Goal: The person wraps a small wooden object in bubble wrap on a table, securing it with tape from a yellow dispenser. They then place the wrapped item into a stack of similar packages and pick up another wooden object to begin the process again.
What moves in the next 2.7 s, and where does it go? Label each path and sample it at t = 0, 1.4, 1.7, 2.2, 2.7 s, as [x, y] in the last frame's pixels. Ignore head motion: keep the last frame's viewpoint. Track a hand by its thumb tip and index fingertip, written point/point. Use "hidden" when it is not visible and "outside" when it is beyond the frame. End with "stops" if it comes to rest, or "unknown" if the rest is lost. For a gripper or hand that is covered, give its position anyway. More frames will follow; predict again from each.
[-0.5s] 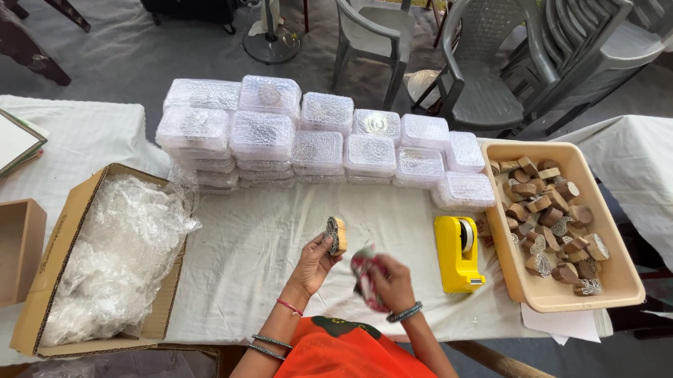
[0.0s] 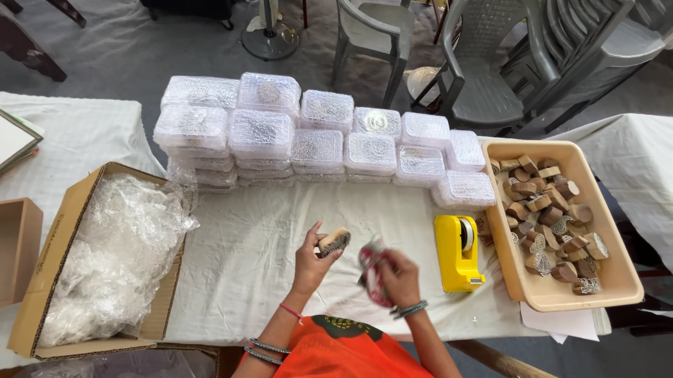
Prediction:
carved wooden printing block: [333, 243] [343, 252] [345, 259] [345, 264] [337, 247]
pink patterned cloth: [373, 273] [360, 267] [363, 248] [362, 242] [366, 261]
left hand: [342, 251]/[322, 220] [337, 244]/[339, 245] [333, 241]/[347, 233] [338, 244]/[352, 238] [333, 243]/[331, 239]
right hand: [382, 260]/[382, 252] [365, 257]/[361, 239] [362, 254]/[359, 235] [362, 253]/[357, 242] [370, 266]/[369, 250]

